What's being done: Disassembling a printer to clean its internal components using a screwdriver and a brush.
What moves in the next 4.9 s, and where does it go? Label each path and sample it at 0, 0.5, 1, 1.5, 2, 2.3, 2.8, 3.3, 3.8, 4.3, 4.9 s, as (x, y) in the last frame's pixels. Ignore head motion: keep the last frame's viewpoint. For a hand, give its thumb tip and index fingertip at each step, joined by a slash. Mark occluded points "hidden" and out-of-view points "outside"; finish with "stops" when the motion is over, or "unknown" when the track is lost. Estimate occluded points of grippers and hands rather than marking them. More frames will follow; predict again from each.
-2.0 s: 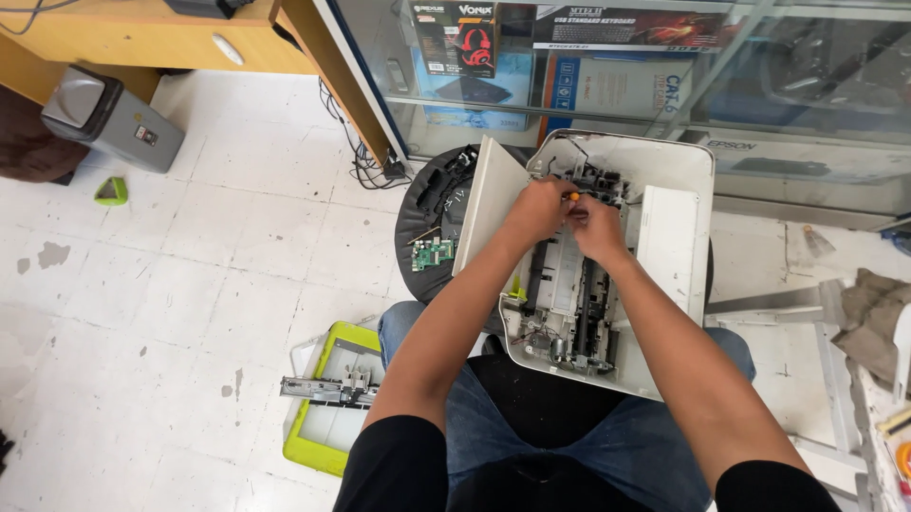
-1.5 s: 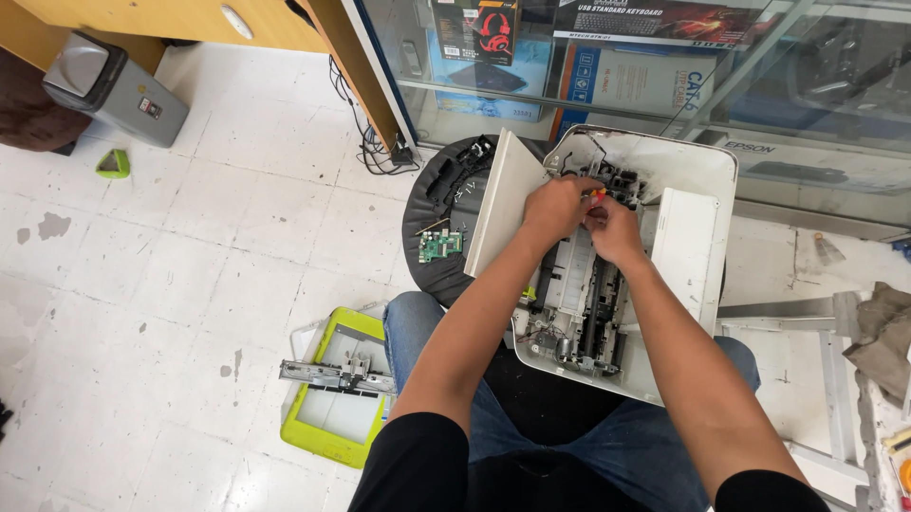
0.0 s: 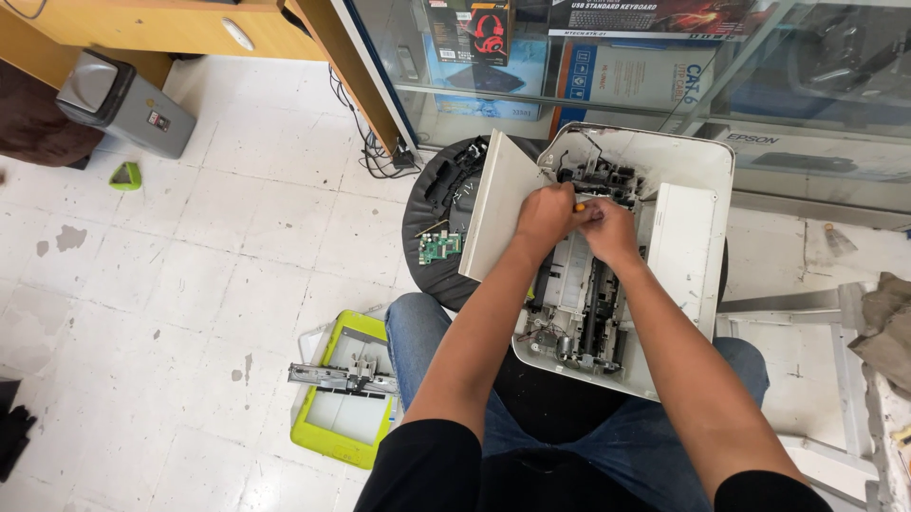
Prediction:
orange and red screwdriver: (579, 208) (577, 199) (587, 200) (584, 207) (581, 206) (579, 203) (579, 203) (589, 201) (585, 207) (566, 204) (580, 293)
left hand: (584, 210)/(566, 204) (587, 202)/(578, 192) (587, 205)/(591, 193) (588, 216)/(596, 191) (590, 214)/(590, 187) (588, 215)/(574, 192) (591, 209)/(582, 196) (592, 208)/(596, 191) (595, 218)/(582, 201) (573, 202)/(564, 181) (575, 287)/(571, 273)
right hand: (573, 221)/(578, 210) (572, 221)/(575, 210) (580, 215)/(580, 219) (582, 217)/(578, 219) (582, 217)/(578, 210) (579, 219)/(576, 215) (576, 219)/(577, 217) (576, 218)/(582, 220) (577, 221)/(583, 220) (594, 222)/(602, 216) (635, 321)/(637, 313)

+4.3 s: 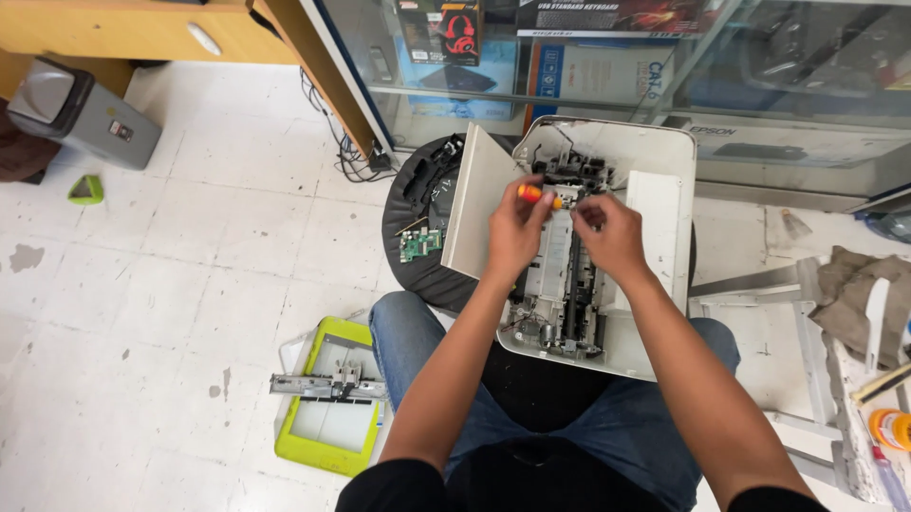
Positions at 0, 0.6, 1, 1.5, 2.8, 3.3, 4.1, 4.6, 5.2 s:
orange and red screwdriver: (544, 198) (562, 284) (537, 306) (485, 329) (388, 357) stops
small metal screw: hidden (609, 299) (675, 269) (660, 265) hidden hidden hidden hidden hidden
left hand: (550, 195)/(540, 176) (556, 278)/(552, 264) (531, 301)/(527, 284) (478, 322)/(479, 304) (377, 346)/(381, 335) stops
right hand: (571, 215)/(578, 209) (616, 307)/(617, 300) (681, 273)/(676, 266) (666, 273)/(664, 267) (542, 193)/(544, 184) (543, 183)/(544, 180) (538, 201)/(549, 198) (540, 210)/(556, 205) (527, 209)/(534, 215)

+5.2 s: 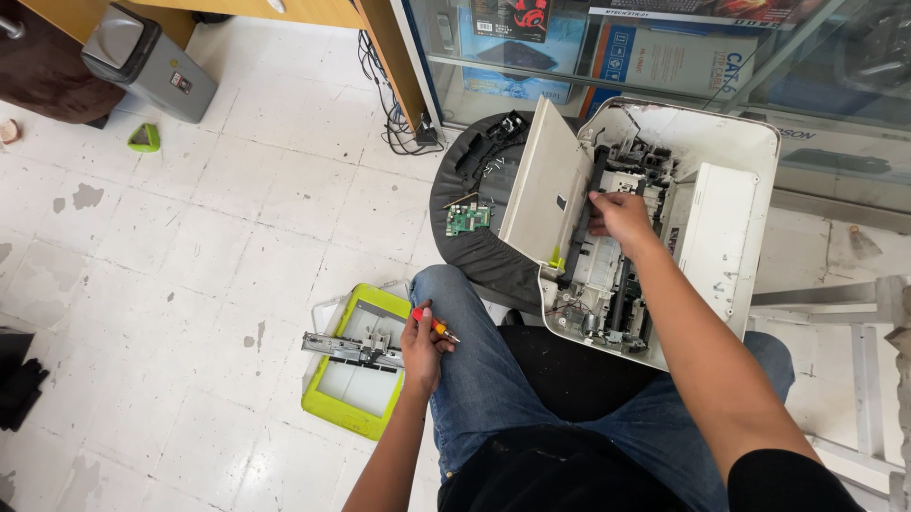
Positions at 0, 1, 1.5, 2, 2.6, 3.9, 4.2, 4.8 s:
right hand: (592, 190)/(596, 198) (582, 279)/(590, 258) (582, 283)/(582, 275) (581, 279)/(581, 273) (601, 288)/(599, 281) (632, 176)/(629, 168) (628, 172)/(629, 170) (626, 185)/(632, 173)

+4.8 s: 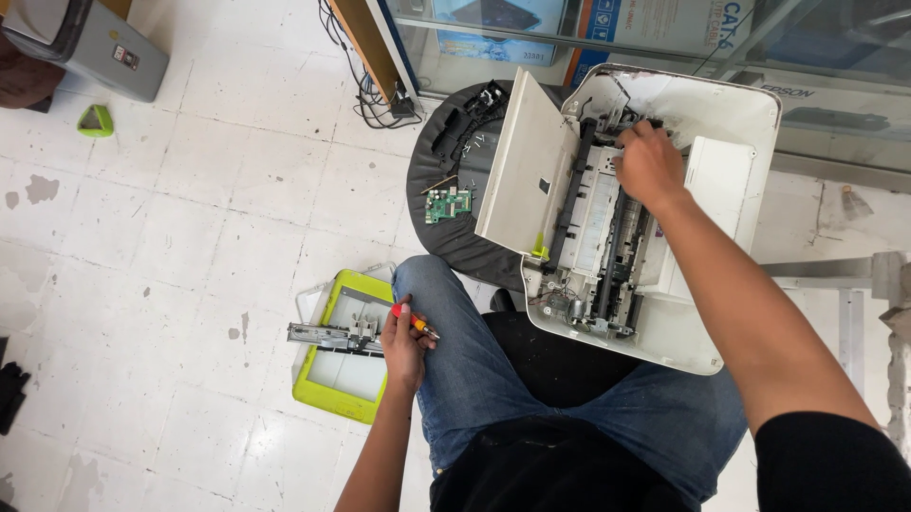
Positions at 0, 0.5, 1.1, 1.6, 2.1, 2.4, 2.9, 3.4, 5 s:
right hand: (616, 162)/(622, 148) (623, 217)/(618, 215) (600, 194)/(597, 209) (603, 190)/(594, 212) (639, 179)/(636, 176) (630, 186)/(626, 164) (624, 185)/(624, 167) (618, 193)/(623, 168) (581, 199)/(584, 189)

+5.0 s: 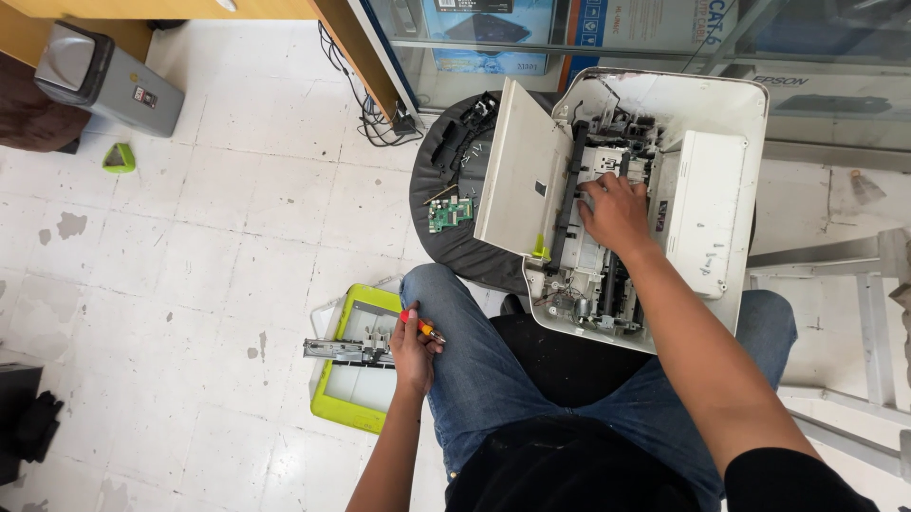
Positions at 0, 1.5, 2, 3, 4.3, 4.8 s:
long black plastic roller bar: (568, 196) (568, 196) (568, 196) (571, 194) (591, 199) (592, 201)
right hand: (582, 202)/(584, 192) (581, 200)/(582, 193) (583, 197)/(582, 192) (583, 194)/(588, 190) (584, 190)/(609, 169) (589, 188)/(613, 172)

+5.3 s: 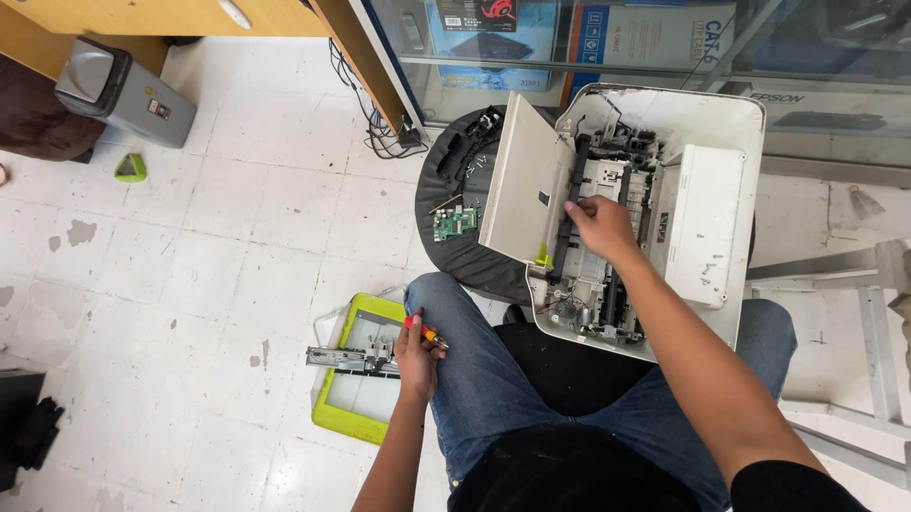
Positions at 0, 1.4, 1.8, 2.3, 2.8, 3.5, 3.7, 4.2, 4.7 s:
long black plastic roller bar: (571, 206) (590, 213) stops
right hand: (569, 203)/(580, 205) (581, 219)/(597, 209) (583, 220)/(602, 205) (583, 222)/(602, 211) (584, 222)/(602, 210) (577, 220)/(601, 205) (575, 224)/(603, 207) (578, 219)/(601, 209) (576, 228)/(602, 209)

